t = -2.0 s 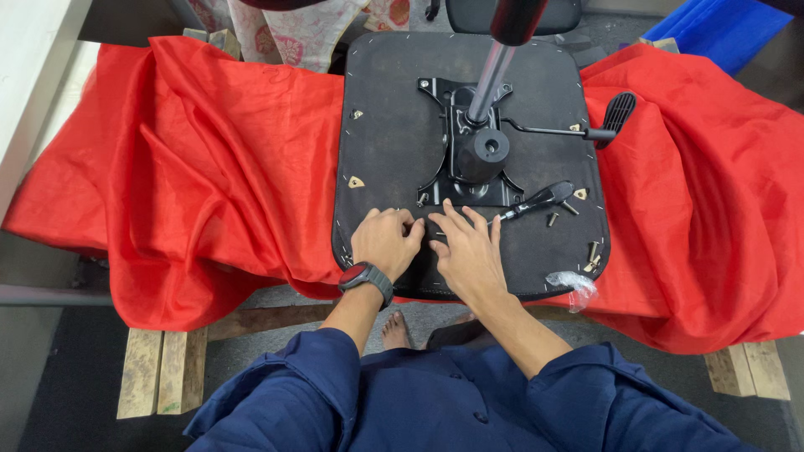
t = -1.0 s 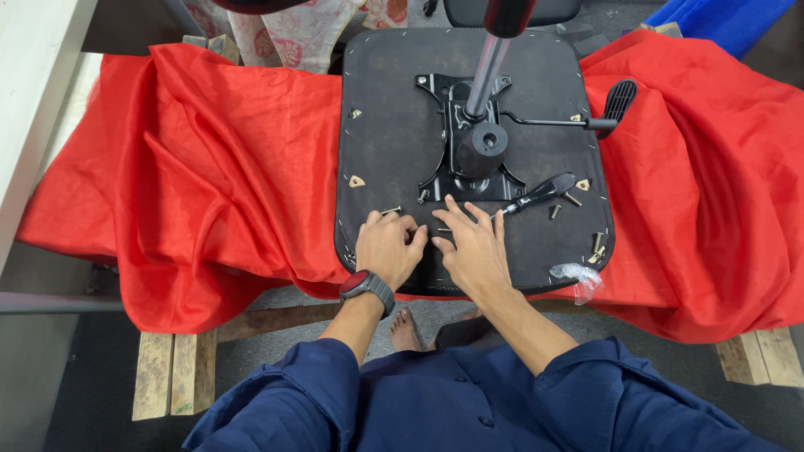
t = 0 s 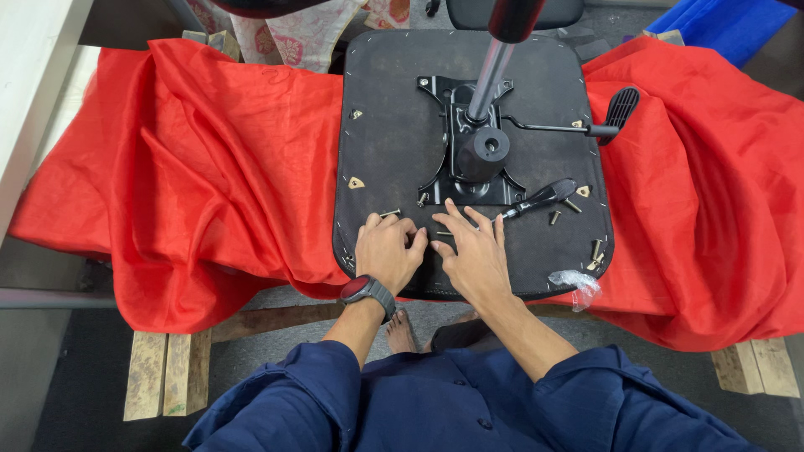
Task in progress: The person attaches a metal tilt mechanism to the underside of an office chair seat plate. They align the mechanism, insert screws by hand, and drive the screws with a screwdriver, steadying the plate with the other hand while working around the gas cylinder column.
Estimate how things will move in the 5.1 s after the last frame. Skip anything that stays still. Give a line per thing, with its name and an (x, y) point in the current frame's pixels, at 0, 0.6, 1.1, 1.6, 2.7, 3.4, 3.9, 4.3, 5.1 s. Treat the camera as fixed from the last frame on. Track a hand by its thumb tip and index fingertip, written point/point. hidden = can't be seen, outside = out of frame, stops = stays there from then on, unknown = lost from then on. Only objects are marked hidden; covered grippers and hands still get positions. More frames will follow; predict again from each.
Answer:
black-handled screwdriver: (521, 206) (521, 206) (521, 206) (521, 206) (511, 197) (503, 194) (522, 236) (527, 229) (521, 236)
silver screw: (443, 234) (443, 234) (443, 234) (443, 234) (443, 234) (467, 222) (475, 214) stops
left hand: (423, 230)/(413, 241) (423, 230)/(413, 240) (425, 230)/(414, 239) (424, 231)/(414, 240) (436, 223)/(428, 234) (463, 227)/(463, 242) (450, 212)/(445, 215) (420, 206)/(420, 195) (424, 198)/(417, 197)
right hand: (436, 247)/(436, 219) (436, 246)/(437, 218) (455, 230)/(463, 207) (503, 201)/(502, 228) (490, 202)/(493, 213) (480, 206)/(475, 217) (524, 226)/(514, 232) (528, 218)/(519, 228) (520, 225)/(512, 231)

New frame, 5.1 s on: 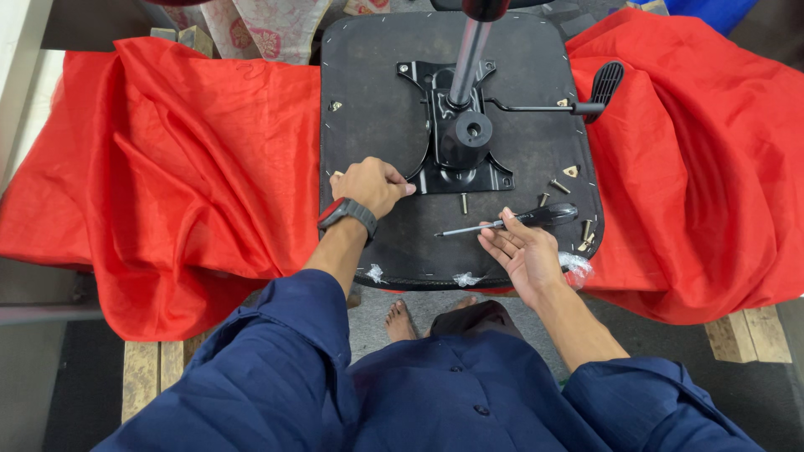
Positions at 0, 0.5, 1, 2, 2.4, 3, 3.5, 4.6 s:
black-handled screwdriver: (510, 222) (538, 199) (539, 202) (533, 191) stops
left hand: (411, 188)/(403, 188) (413, 183)/(402, 182) (413, 181)/(401, 184) (412, 183)/(401, 185) (409, 184)/(401, 184) (400, 176)/(393, 178) (403, 174)/(395, 177) (409, 183)/(401, 181)
right hand: (509, 211)/(502, 217) (531, 197)/(520, 181) (519, 200)/(515, 181) (510, 182)/(518, 188) (508, 180)/(517, 183) stops

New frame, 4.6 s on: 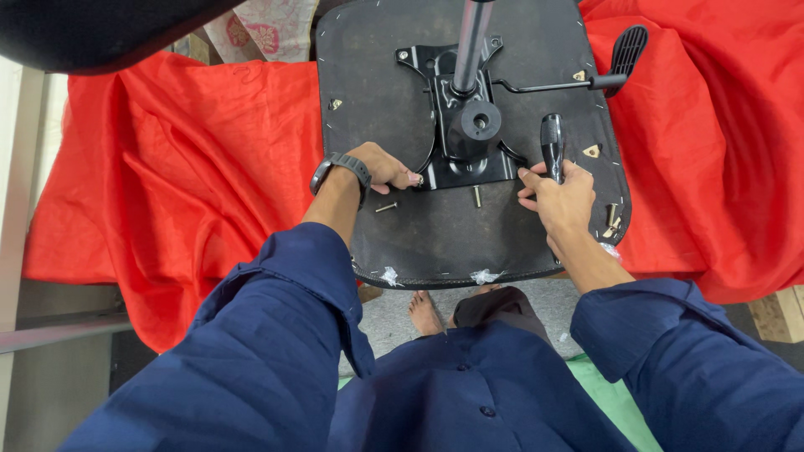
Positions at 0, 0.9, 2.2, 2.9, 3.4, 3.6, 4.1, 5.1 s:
black-handled screwdriver: (555, 176) (542, 164) (495, 128) (481, 134) (452, 133) (453, 131) (448, 129) (432, 127)
right hand: (522, 170)/(531, 172) (523, 167)/(529, 164) (471, 132)/(496, 113) (457, 140)/(490, 111) (427, 146)/(459, 114) (430, 146)/(462, 113) (424, 147)/(449, 111) (404, 143)/(429, 96)

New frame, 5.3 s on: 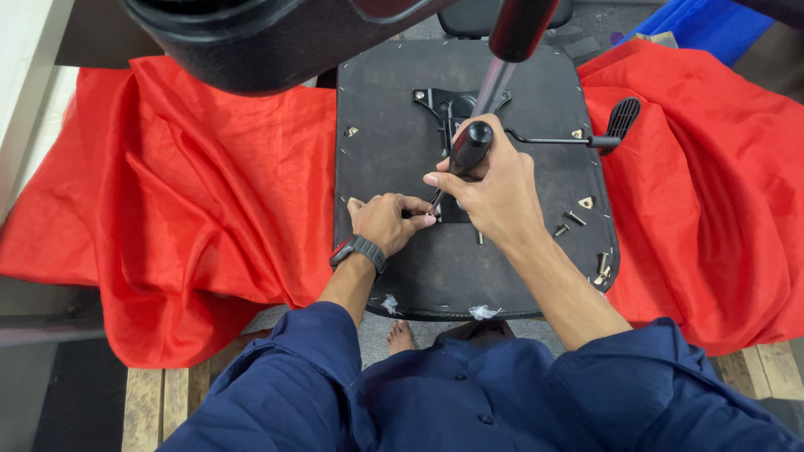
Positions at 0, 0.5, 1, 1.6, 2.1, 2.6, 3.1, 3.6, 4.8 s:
black-handled screwdriver: (460, 164) (459, 163) (460, 158) (446, 163) (445, 155) (440, 158) (445, 158) (438, 161) (423, 162)
right hand: (428, 174)/(457, 143) (434, 167)/(461, 137) (432, 155)/(461, 125) (420, 162)/(450, 141) (411, 151)/(430, 138) (416, 153)/(426, 142) (408, 143)/(436, 143) (394, 145)/(416, 150) (395, 165)/(414, 143)

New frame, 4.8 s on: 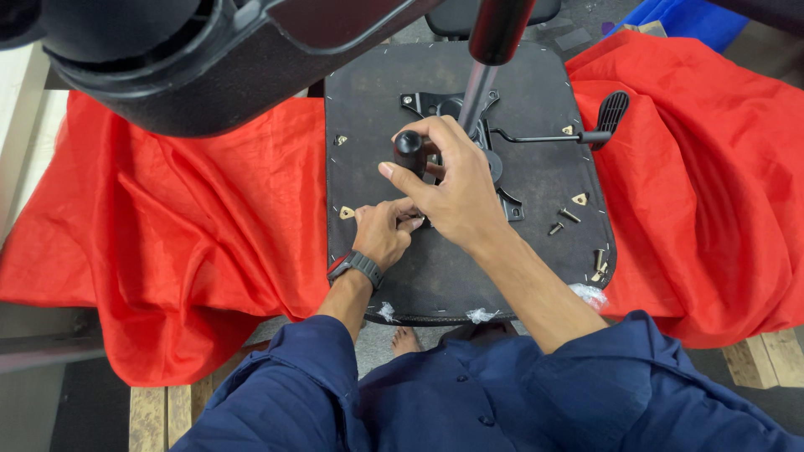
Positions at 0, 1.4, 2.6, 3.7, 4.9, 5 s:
black-handled screwdriver: (411, 164) (417, 166) (422, 179) (433, 175) (419, 172) (417, 166)
left hand: (416, 220)/(429, 208) (423, 222)/(415, 206) (417, 224)/(414, 212) (413, 224)/(418, 208) stops
right hand: (383, 169)/(401, 146) (389, 174)/(417, 153) (386, 187)/(417, 164) (396, 163)/(427, 160) (403, 170)/(402, 143) (391, 167)/(396, 151)

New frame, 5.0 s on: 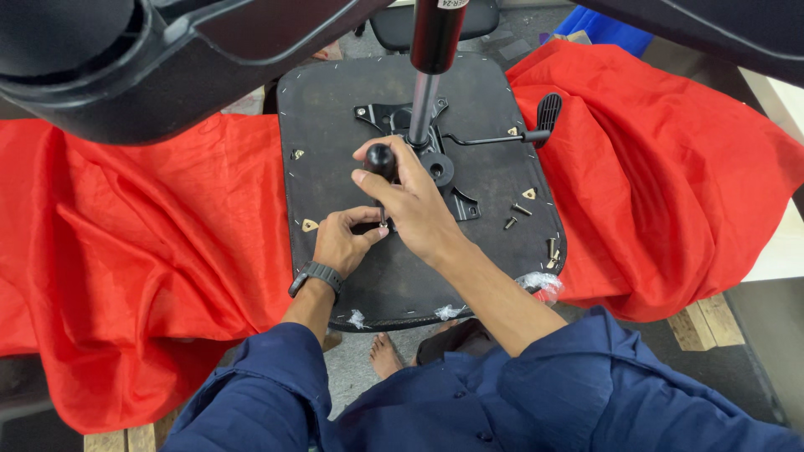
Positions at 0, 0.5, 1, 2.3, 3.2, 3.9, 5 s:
black-handled screwdriver: (381, 175) (385, 183) (357, 189) (374, 195) (370, 205) (374, 181) (385, 174)
right hand: (357, 176)/(360, 162) (345, 176)/(370, 175) (330, 200)/(348, 176) (353, 210)/(360, 183) (332, 210)/(361, 194) (345, 185)/(364, 165) (355, 169)/(381, 151)

